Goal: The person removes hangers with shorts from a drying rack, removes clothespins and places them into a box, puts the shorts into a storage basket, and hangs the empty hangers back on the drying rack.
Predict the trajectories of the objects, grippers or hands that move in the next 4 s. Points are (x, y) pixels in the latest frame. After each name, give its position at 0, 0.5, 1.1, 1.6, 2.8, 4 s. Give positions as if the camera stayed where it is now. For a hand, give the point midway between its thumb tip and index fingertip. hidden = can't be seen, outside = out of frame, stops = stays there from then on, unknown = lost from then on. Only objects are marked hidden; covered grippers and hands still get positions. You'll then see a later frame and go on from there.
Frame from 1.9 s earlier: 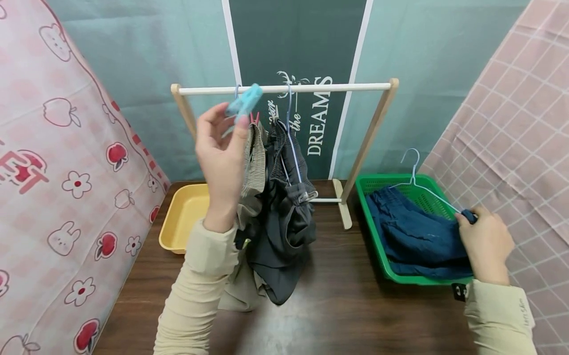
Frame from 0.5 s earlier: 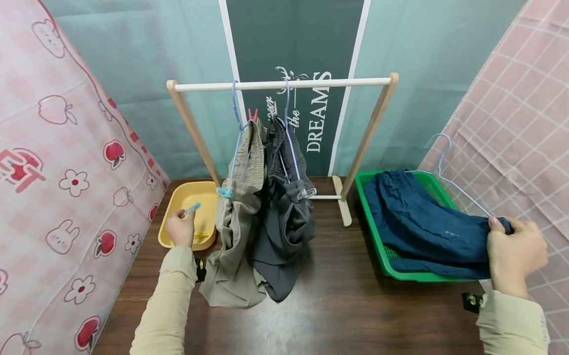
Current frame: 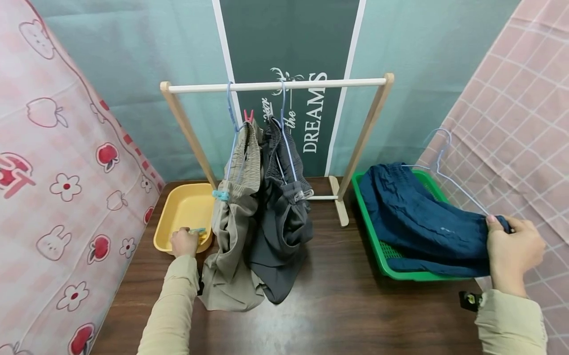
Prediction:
light blue wire hanger: (438, 174) (432, 173) (440, 171) (449, 169) (458, 177) (420, 194)
left hand: (193, 233) (196, 236) (185, 218) (176, 178) (276, 155) (372, 203)
right hand: (511, 216) (507, 214) (513, 216) (527, 221) (543, 230) (507, 224)

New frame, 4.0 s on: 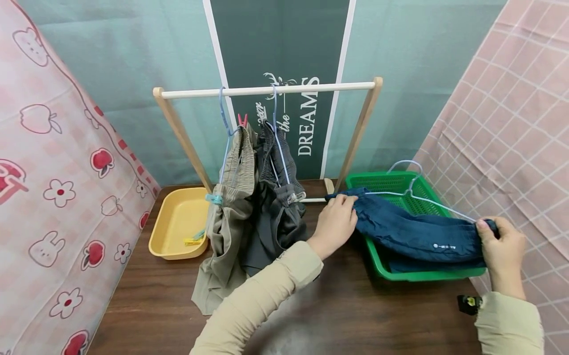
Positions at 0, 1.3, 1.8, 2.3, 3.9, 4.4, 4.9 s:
navy blue shorts: (416, 232) (415, 227) (411, 228) (388, 231) (390, 213) hidden hidden
light blue wire hanger: (412, 195) (393, 198) (398, 196) hidden (458, 203) hidden hidden
left hand: (364, 205) (352, 207) (355, 203) (360, 206) (372, 166) (344, 139) (263, 103)

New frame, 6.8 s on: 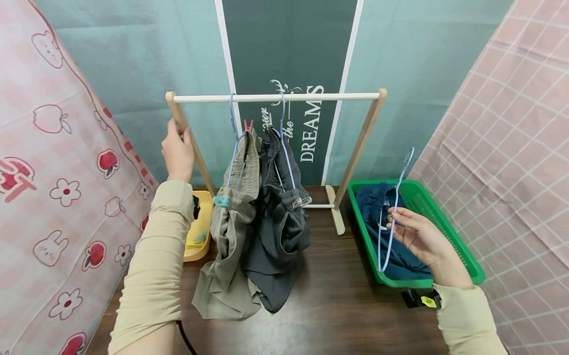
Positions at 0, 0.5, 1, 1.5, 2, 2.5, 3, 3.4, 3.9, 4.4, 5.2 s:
light blue wire hanger: (393, 205) (394, 206) (386, 201) (392, 198) (396, 186) (398, 184) (393, 177) (389, 173) (382, 179) (377, 187) (408, 206)
left hand: (186, 119) (186, 121) (186, 122) (186, 122) (186, 123) (185, 123) (186, 123) (186, 123) (185, 122) (176, 115) (272, 118)
right hand: (402, 215) (401, 215) (388, 214) (394, 207) (405, 183) (405, 184) (403, 174) (399, 168) (386, 182) (372, 190) (411, 223)

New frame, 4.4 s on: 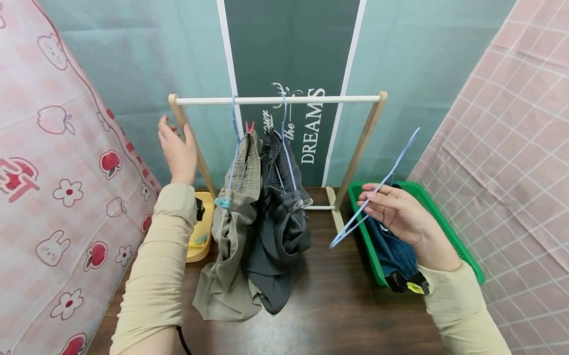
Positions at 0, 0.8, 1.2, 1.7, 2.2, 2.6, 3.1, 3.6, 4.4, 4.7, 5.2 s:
navy blue shorts: (391, 242) (402, 229) (400, 224) stops
light blue wire hanger: (378, 189) (409, 208) (426, 214) (445, 215) (449, 210) (424, 199) (397, 186) (380, 170) (371, 150) (376, 137) (373, 143)
left hand: (179, 117) (275, 120) (328, 157) (370, 212) (355, 193) (320, 156) (238, 119) (180, 122) (196, 133) (197, 137) (196, 138)
right hand: (373, 192) (411, 225) (439, 231) (483, 227) (487, 220) (459, 208) (434, 190) (420, 177) (408, 149) (414, 140) (407, 145)

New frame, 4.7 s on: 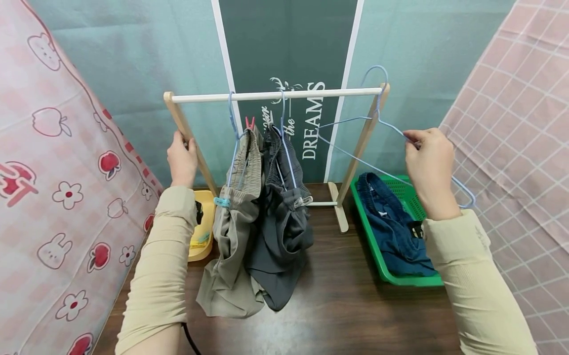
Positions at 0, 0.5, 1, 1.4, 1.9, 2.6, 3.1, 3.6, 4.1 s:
light blue wire hanger: (375, 132) (373, 138) (361, 139) (356, 139) (361, 140) stops
dark gray shorts: (281, 225) (281, 225) (281, 225) (281, 225) (281, 225) (281, 222) (289, 216) (302, 203) (332, 202)
light blue wire hanger: (284, 144) (284, 144) (284, 144) (284, 144) (284, 144) (286, 143) (290, 139) (312, 135) (360, 134)
gray clothespin: (303, 201) (303, 201) (303, 201) (303, 201) (303, 201) (313, 203) (326, 201) (362, 199) (408, 201)
gray clothespin: hidden hidden hidden hidden hidden (263, 118) (258, 113) (261, 112) (291, 110)
right hand: (416, 134) (409, 140) (392, 151) (381, 142) (312, 158) (304, 176) (316, 171) (351, 163) (402, 161)

